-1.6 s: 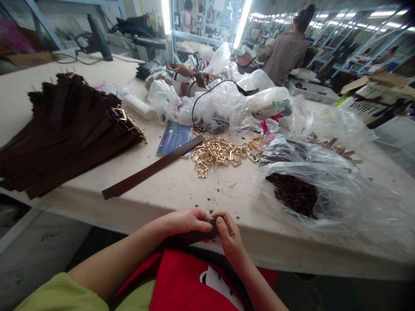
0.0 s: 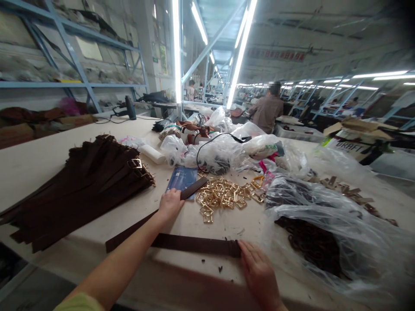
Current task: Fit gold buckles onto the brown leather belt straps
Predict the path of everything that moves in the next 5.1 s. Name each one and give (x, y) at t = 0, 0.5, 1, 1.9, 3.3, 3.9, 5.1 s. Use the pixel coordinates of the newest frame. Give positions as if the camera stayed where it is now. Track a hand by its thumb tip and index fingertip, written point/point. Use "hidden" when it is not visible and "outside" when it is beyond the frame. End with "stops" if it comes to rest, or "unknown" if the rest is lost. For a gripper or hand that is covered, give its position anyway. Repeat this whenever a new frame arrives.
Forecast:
brown leather strap with gold buckle: (191, 244) (186, 243) (186, 246) (181, 243) stops
brown leather strap: (156, 216) (155, 214) (155, 211) (187, 274) (198, 296) (197, 299) (213, 278)
brown leather keeper loop: hidden hidden hidden hidden (257, 248) (247, 251) (230, 259)
left hand: (184, 200)/(181, 196) (183, 200)/(178, 194) (182, 198)/(178, 198) (217, 258)/(217, 255) (228, 274)/(226, 276) (226, 276)/(228, 276) (232, 264)/(228, 263)
right hand: (243, 256)/(238, 242) (226, 257)/(230, 239) (217, 265)/(222, 238) (242, 234)/(240, 233) (257, 247)/(253, 241) (251, 249)/(248, 239) (233, 260)/(230, 246)

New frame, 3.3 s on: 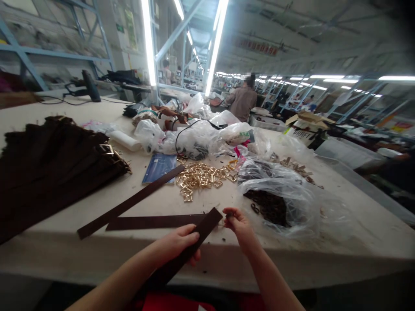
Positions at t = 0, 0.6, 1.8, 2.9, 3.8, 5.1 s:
brown leather strap: (178, 261) (179, 262) (196, 243) (159, 247) (159, 258) (167, 263)
gold buckle: hidden hidden hidden (214, 199) (211, 204) (193, 226)
brown leather keeper loop: (228, 216) (220, 219) (205, 226) hidden hidden hidden
left hand: (203, 235)/(202, 239) (202, 238)/(204, 240) (206, 228)/(204, 231) (188, 217)/(190, 223) (190, 220)/(191, 224) (197, 235)/(195, 248)
right hand: (228, 214)/(225, 211) (223, 217)/(221, 210) (207, 225)/(206, 216) (216, 200)/(215, 202) (214, 200)/(209, 199) (199, 232)/(198, 226)

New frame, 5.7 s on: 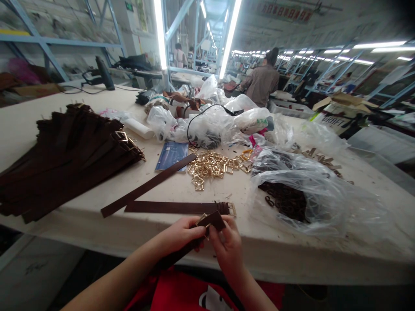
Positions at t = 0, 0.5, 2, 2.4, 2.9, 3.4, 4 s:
brown leather strap: (178, 254) (185, 256) (186, 251) (184, 254) (200, 224) (209, 224) (200, 230)
gold buckle: (203, 220) (205, 227) (206, 230) (205, 231) (207, 220) (210, 223) (213, 223)
brown leather keeper loop: hidden hidden hidden (267, 201) (225, 210) (220, 220) hidden
left hand: (210, 231)/(209, 235) (213, 235)/(207, 241) (215, 234)/(210, 233) (214, 234)/(208, 234) (213, 222)/(210, 219) (216, 229)/(214, 226) (206, 229)/(212, 214)
right hand: (212, 228)/(208, 223) (214, 224)/(214, 223) (267, 201)/(262, 199) (266, 203)/(268, 204) (224, 215)/(227, 217) (224, 217)/(222, 213) (234, 213)/(219, 219)

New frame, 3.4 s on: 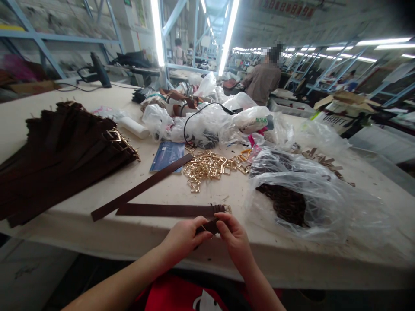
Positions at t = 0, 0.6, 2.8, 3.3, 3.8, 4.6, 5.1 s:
brown leather strap: (202, 230) (192, 236) hidden hidden (209, 247) (192, 261) (201, 273)
gold buckle: (204, 228) (206, 229) hidden hidden (229, 243) (233, 241) (234, 254)
left hand: (210, 235)/(208, 231) (198, 236)/(206, 219) unknown
right hand: (219, 222)/(217, 218) (229, 218)/(213, 224) (225, 187)/(213, 185) (238, 171)/(218, 179) (213, 233)/(210, 231) (214, 243)/(214, 238) (215, 262)/(214, 256)

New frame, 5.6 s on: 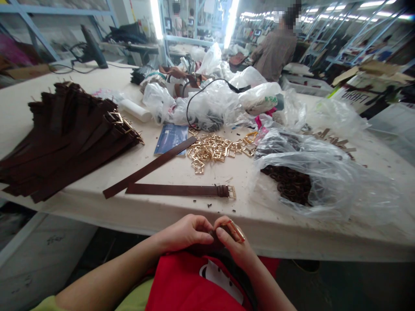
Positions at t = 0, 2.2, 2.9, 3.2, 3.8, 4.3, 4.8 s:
brown leather strap: (206, 246) (197, 243) (197, 241) (199, 238) (183, 181) (176, 181) (170, 181)
brown leather strap: (152, 167) (152, 167) (152, 167) (152, 167) (152, 167) (143, 170) (171, 167)
gold buckle: (236, 232) (237, 221) (237, 224) (232, 223) (225, 181) (220, 180) (226, 180)
left hand: (212, 242)/(213, 238) (220, 239)/(216, 239) (218, 233)/(216, 238) (214, 232)/(213, 239) (193, 178)/(192, 180) (171, 160)/(167, 156) (171, 168)/(173, 169)
right hand: (218, 231)/(216, 233) (223, 220)/(218, 221) (223, 218)/(218, 219) (221, 217)/(210, 211) (230, 180)/(228, 175) (216, 188)/(216, 178) (225, 184)/(232, 170)

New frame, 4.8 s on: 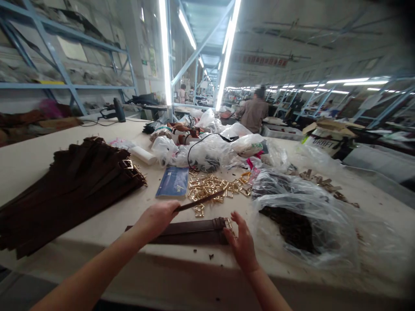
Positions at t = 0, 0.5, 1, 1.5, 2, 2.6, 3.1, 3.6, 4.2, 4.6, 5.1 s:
brown leather strap: (175, 210) (191, 242) (200, 232) (194, 262) (187, 292) (189, 278) (193, 270) (193, 281) (193, 279) (193, 265) (188, 244)
brown leather keeper loop: hidden hidden hidden hidden (281, 227) (240, 230) (236, 238) (224, 250) (222, 250) hidden hidden
left hand: (176, 211)/(177, 212) (202, 241)/(204, 240) (204, 237)/(205, 239) (207, 250)/(207, 248) (210, 265)/(212, 261) (207, 266)/(213, 261) (208, 267)/(215, 267) (221, 256)/(223, 269) (221, 261)/(222, 270) (213, 245)/(215, 241) (203, 233)/(203, 244)
right hand: (228, 228)/(233, 212) (233, 206)/(230, 204) (269, 214)/(267, 215) (276, 217)/(278, 220) (275, 225)/(280, 232) (242, 237)/(243, 234) (239, 238)/(238, 234) (228, 248)/(223, 239) (227, 249)/(222, 242) (214, 248)/(210, 248) (230, 199)/(229, 198)

